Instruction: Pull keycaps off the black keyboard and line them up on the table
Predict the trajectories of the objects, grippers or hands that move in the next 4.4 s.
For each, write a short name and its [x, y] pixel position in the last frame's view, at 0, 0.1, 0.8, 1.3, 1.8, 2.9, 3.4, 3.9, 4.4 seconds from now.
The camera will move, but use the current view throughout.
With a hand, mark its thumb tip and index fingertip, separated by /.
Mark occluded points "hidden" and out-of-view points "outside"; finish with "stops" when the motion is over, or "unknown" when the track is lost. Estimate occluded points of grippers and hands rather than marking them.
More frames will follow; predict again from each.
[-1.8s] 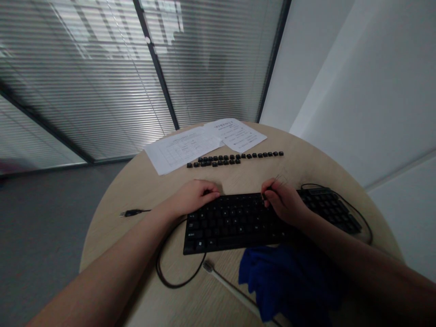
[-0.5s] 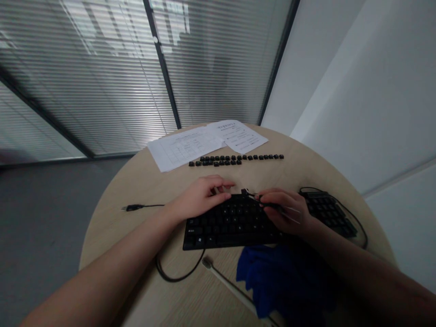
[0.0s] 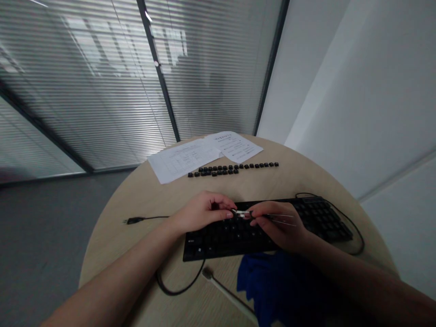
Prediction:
wire keycap puller: [253, 215] [252, 217] [250, 215] [270, 208] [260, 221] hidden hidden [270, 173] [265, 195]
black keycap: [234, 213] [232, 214] [230, 210] [227, 198] [238, 210] [242, 171] stops
left hand: [233, 216]/[236, 213] [232, 217]/[234, 214] [229, 212]/[229, 210] [226, 202]/[228, 197] [236, 214]/[228, 206] [224, 210]/[228, 207] [221, 210]/[229, 208] [221, 210]/[228, 209] [219, 203]/[220, 208]
right hand: [257, 219]/[253, 219] [256, 221]/[251, 221] [258, 218]/[250, 221] [268, 207]/[255, 200] [242, 218]/[240, 210] [244, 173]/[244, 172] [243, 172]/[243, 172] [264, 152]/[258, 163] [264, 199]/[264, 196]

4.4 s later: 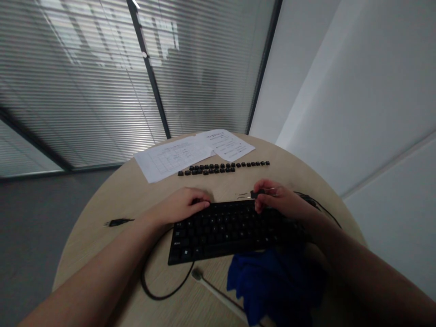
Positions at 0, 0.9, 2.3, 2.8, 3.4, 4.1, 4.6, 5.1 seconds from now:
wire keycap puller: [256, 194] [258, 198] [257, 202] [261, 202] [257, 198] [246, 214] [244, 213] [241, 213]
black keycap: hidden hidden hidden hidden [238, 197] [222, 211] [220, 206] [216, 197]
left hand: [209, 203]/[211, 207] [207, 201]/[208, 205] [208, 201]/[207, 206] [208, 200]/[207, 206] [211, 199]/[214, 198] [222, 215]/[222, 211] [221, 210]/[219, 208] [218, 202]/[214, 199]
right hand: [255, 198]/[255, 195] [257, 185]/[257, 198] [250, 203]/[256, 210] [257, 199]/[258, 209] [261, 199]/[254, 200] [256, 219]/[244, 218] [250, 219]/[241, 219] [247, 222]/[237, 218]

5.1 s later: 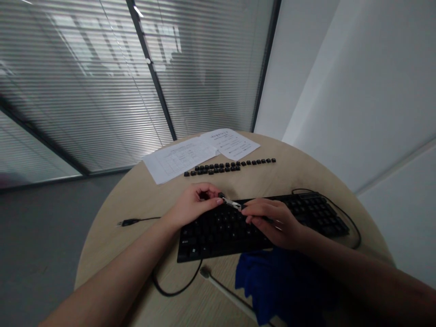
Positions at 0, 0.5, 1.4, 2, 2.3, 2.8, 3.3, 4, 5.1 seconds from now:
wire keycap puller: [247, 211] [266, 205] [258, 221] hidden hidden hidden hidden [296, 176] [270, 192]
black keycap: [221, 195] [226, 196] [238, 205] [248, 169] [244, 169] stops
left hand: [223, 201]/[219, 198] [226, 202]/[228, 196] [233, 208]/[237, 203] [222, 207]/[225, 206] [220, 208]/[223, 207] [220, 208]/[223, 207] [220, 208]/[224, 208] [219, 205]/[222, 205] [217, 207]/[219, 206]
right hand: [252, 220]/[242, 216] [264, 204]/[250, 199] [248, 209]/[245, 207] [250, 171]/[249, 169] [248, 168]/[247, 169] [246, 170]/[245, 170] [247, 170]/[244, 170] [295, 160]/[281, 175] [266, 185]/[268, 194]

